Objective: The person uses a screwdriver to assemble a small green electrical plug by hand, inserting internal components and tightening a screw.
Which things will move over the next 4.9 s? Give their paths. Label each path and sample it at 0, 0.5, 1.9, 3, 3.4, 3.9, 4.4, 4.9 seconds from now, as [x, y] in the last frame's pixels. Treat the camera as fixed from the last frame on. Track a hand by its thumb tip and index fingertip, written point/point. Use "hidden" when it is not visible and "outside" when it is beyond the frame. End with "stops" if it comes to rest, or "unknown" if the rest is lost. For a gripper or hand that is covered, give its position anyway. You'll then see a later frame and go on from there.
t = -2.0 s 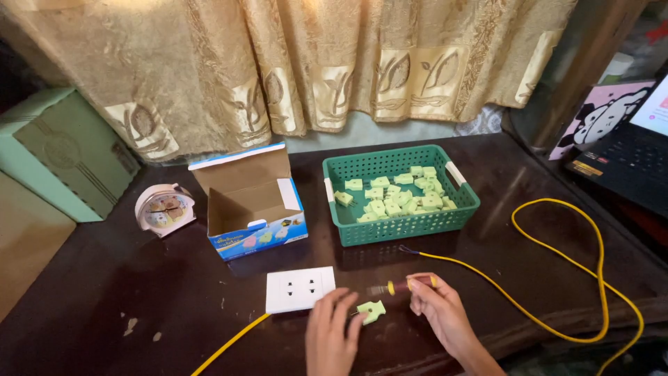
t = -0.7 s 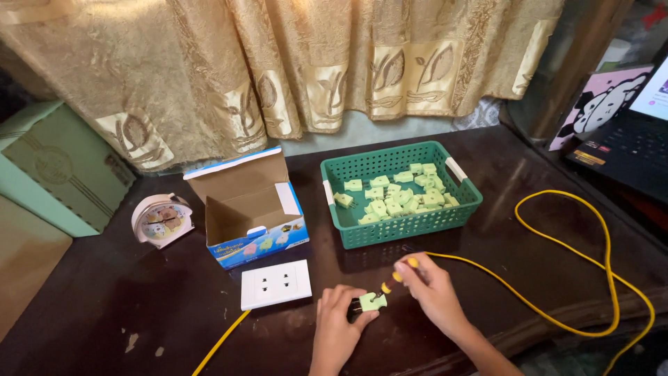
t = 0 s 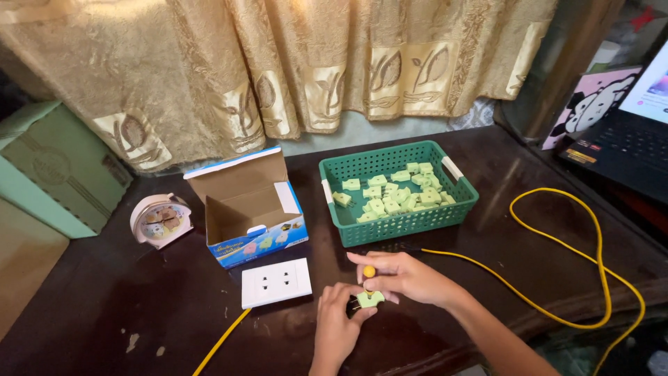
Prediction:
right hand: [367, 284]/[348, 256] [364, 266]/[373, 265] [367, 259]/[350, 244] [373, 251]/[355, 238] [369, 258]/[354, 254] [368, 259]/[357, 260] [375, 255]/[376, 264] [368, 265]/[379, 265]

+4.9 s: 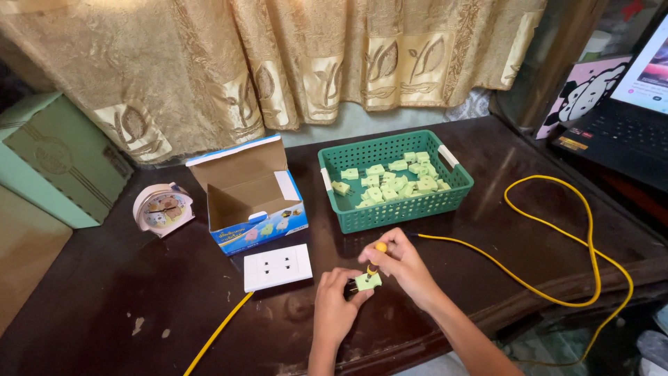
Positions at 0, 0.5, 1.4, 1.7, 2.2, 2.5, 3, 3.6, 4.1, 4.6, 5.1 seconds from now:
red and yellow screwdriver: [377, 259] [374, 257] [379, 259] [376, 260] [390, 248] [383, 257] [386, 256] [384, 258] [383, 258] [376, 262] [378, 260]
left hand: [372, 291]/[362, 275] [372, 290]/[362, 275] [374, 293]/[363, 276] [373, 293]/[363, 276] [371, 292]/[359, 268] [370, 295]/[351, 259] stops
right hand: [367, 251]/[378, 251] [369, 250]/[374, 252] [374, 249]/[372, 252] [371, 256]/[369, 245] [399, 236]/[391, 235] [392, 245]/[384, 244] [393, 246]/[387, 244] [391, 250]/[384, 249] [391, 250]/[384, 247] [385, 258]/[370, 238] [384, 252]/[371, 245]

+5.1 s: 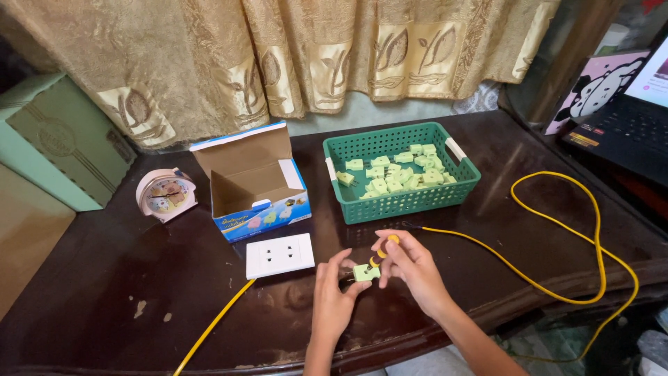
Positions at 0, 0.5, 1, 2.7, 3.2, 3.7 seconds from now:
red and yellow screwdriver: [382, 253] [396, 242] [396, 250] [400, 241] stops
light green electrical plug: [365, 272] [366, 273] [369, 293] stops
small metal screw: hidden [371, 260] [370, 270] [351, 254] stops
left hand: [368, 283]/[351, 252] [368, 284]/[351, 253] [386, 302]/[356, 258] unknown
right hand: [389, 244]/[375, 237] [403, 233]/[394, 231] [405, 236]/[396, 237] [406, 251]/[412, 245] [406, 251]/[411, 244] [403, 248]/[410, 238]

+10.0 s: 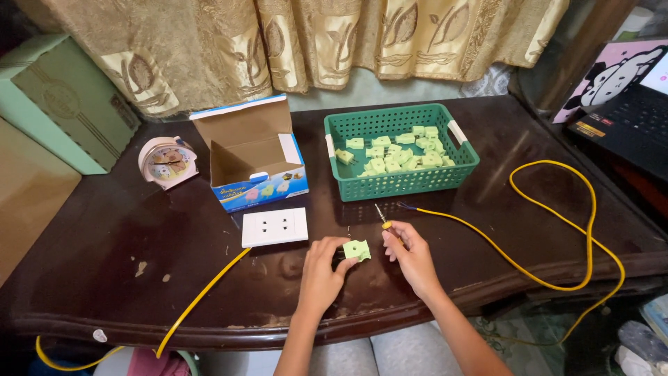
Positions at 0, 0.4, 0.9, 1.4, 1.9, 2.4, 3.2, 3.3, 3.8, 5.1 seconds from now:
red and yellow screwdriver: [389, 229] [390, 230] [389, 230] [391, 231] [370, 256] [383, 247] [374, 252] [374, 249] stops
brass plug pin: hidden hidden hidden hidden [344, 248] [339, 230] [348, 241] stops
left hand: [356, 258]/[350, 243] [357, 272]/[357, 274] [357, 265]/[346, 256] [345, 254]/[340, 245] [339, 250]/[338, 252] [333, 238]/[336, 241] [348, 248]/[349, 243] stops
right hand: [386, 234]/[385, 226] [387, 236]/[385, 228] [387, 237]/[385, 229] [386, 237]/[386, 230] [359, 264]/[372, 257] [373, 248]/[374, 246] [366, 255]/[372, 249] [366, 256]/[373, 248] [366, 255]/[372, 248] [368, 254]/[373, 242]

